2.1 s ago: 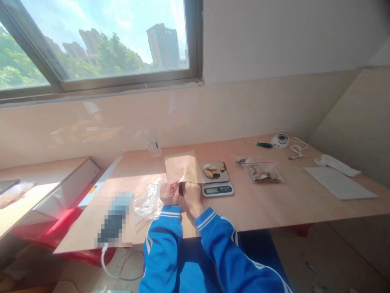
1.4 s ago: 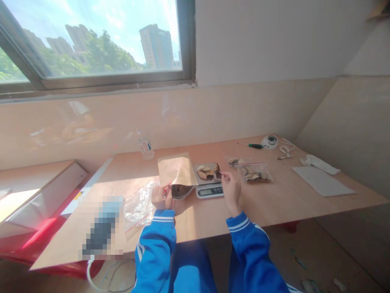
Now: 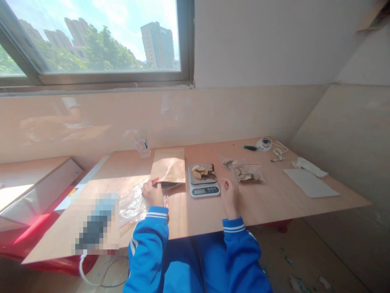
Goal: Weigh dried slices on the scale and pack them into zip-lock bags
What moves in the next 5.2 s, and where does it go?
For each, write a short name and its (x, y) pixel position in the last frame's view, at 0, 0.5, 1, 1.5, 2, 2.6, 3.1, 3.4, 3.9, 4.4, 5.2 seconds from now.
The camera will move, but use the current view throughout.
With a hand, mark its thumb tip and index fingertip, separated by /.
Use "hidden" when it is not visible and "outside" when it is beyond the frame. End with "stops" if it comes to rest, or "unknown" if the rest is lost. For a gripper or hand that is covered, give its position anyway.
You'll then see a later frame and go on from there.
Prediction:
clear zip-lock bag: hidden hidden (151, 202) (151, 207) (198, 199) (209, 202) (201, 215) (206, 217) (203, 200) (187, 211) (191, 202)
left hand: (157, 183)/(158, 179) (152, 196)/(149, 190) (146, 210)/(145, 202) (144, 220)/(155, 209) (166, 220)/(177, 200) (193, 214)/(196, 204) (206, 221)/(204, 229) (200, 221)/(200, 230) (206, 217)/(203, 220) (173, 205)/(171, 219) (186, 194)/(184, 205)
right hand: (225, 182)/(221, 181) (223, 182)/(219, 182) (224, 182)/(220, 181) (220, 186)/(215, 187) (222, 184)/(214, 179) (215, 196)/(214, 200) (204, 216)/(206, 218) (214, 212)/(216, 215) (204, 215)/(205, 214) (212, 197)/(210, 199) (205, 173)/(202, 171)

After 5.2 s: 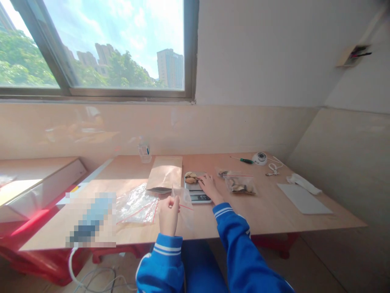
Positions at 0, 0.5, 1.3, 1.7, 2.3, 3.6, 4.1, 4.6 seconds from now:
clear zip-lock bag: (182, 205) (187, 208) (186, 212) (184, 212) (183, 210) (180, 212) (187, 208) (198, 209)
bunch of dried slices: (200, 179) (204, 169) (180, 187) hidden hidden hidden hidden (202, 217)
bunch of pale dried slices: (190, 177) (190, 177) (190, 177) (192, 177) (194, 177) (170, 197) (180, 204) (188, 208)
left hand: (178, 196)/(175, 208) (181, 196)/(179, 209) (176, 197)/(181, 206) (174, 197)/(178, 203) (172, 197)/(176, 204) (168, 198)/(172, 207) (174, 198)/(179, 208) unknown
right hand: (200, 181)/(198, 179) (203, 171)/(201, 171) (180, 190)/(176, 189) (185, 178)/(180, 178) (192, 176)/(190, 177) (172, 188)/(170, 189) (190, 195)/(187, 199) (210, 199)/(202, 200)

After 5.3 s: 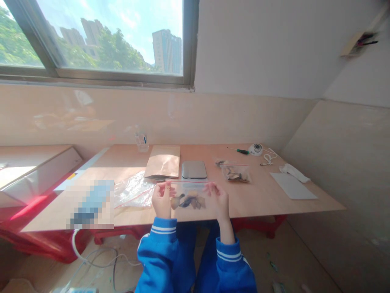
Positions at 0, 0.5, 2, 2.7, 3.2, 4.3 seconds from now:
bunch of pale dried slices: (177, 201) (180, 199) (187, 197) (186, 198) (186, 196) hidden
left hand: (170, 181)/(169, 186) (173, 185)/(174, 186) (179, 189)/(179, 189) (181, 190)/(180, 188) (182, 189)/(180, 188) (190, 190)/(188, 190)
right hand: (210, 183)/(205, 187) (211, 186)/(206, 186) (207, 190)/(205, 188) (204, 191)/(203, 190) (203, 189)/(202, 189) (193, 189)/(193, 189)

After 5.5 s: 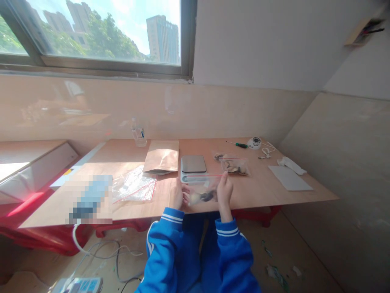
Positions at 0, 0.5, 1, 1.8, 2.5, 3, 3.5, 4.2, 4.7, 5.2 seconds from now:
clear zip-lock bag: (200, 191) (236, 164) (236, 186) stops
bunch of dried slices: (207, 196) (236, 171) (237, 178) stops
bunch of pale dried slices: (194, 197) (226, 166) (225, 173) stops
right hand: (227, 170)/(217, 178) (237, 176)/(247, 171) (238, 178)/(248, 171) (239, 178)/(246, 171) (239, 178)/(246, 171) (188, 185)/(182, 178) (167, 178)/(162, 170) (165, 179)/(162, 177) unknown

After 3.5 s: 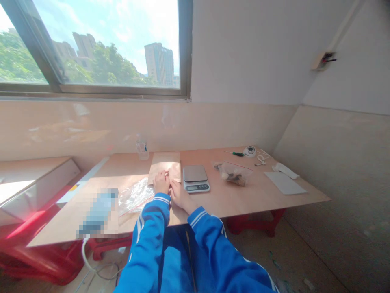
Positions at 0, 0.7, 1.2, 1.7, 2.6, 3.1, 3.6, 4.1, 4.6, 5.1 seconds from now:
pale dried slice: hidden hidden hidden hidden (178, 177) (191, 165) stops
dark-edged dried slice: hidden hidden hidden hidden (180, 199) (180, 199) (191, 180) (195, 175) stops

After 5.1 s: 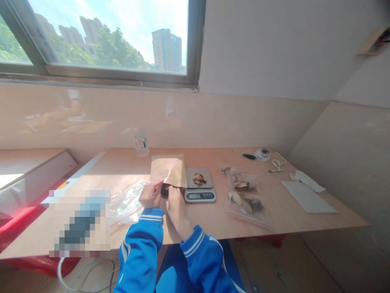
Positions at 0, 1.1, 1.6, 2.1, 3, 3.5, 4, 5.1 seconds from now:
clear zip-lock bag: (127, 203) (127, 203) (127, 203) (127, 203) (127, 203) (127, 203) (127, 203) (137, 203)
long dried slice: hidden hidden hidden (166, 192) (202, 181) stops
left hand: (160, 184)/(161, 181) (158, 182)/(159, 179) (159, 183)/(161, 180) (159, 182)/(161, 180) (159, 182)/(161, 180) (160, 182)/(161, 180) (161, 184)/(164, 181) (139, 209)/(139, 205)
right hand: (172, 198)/(165, 191) (183, 197)/(173, 195) unknown

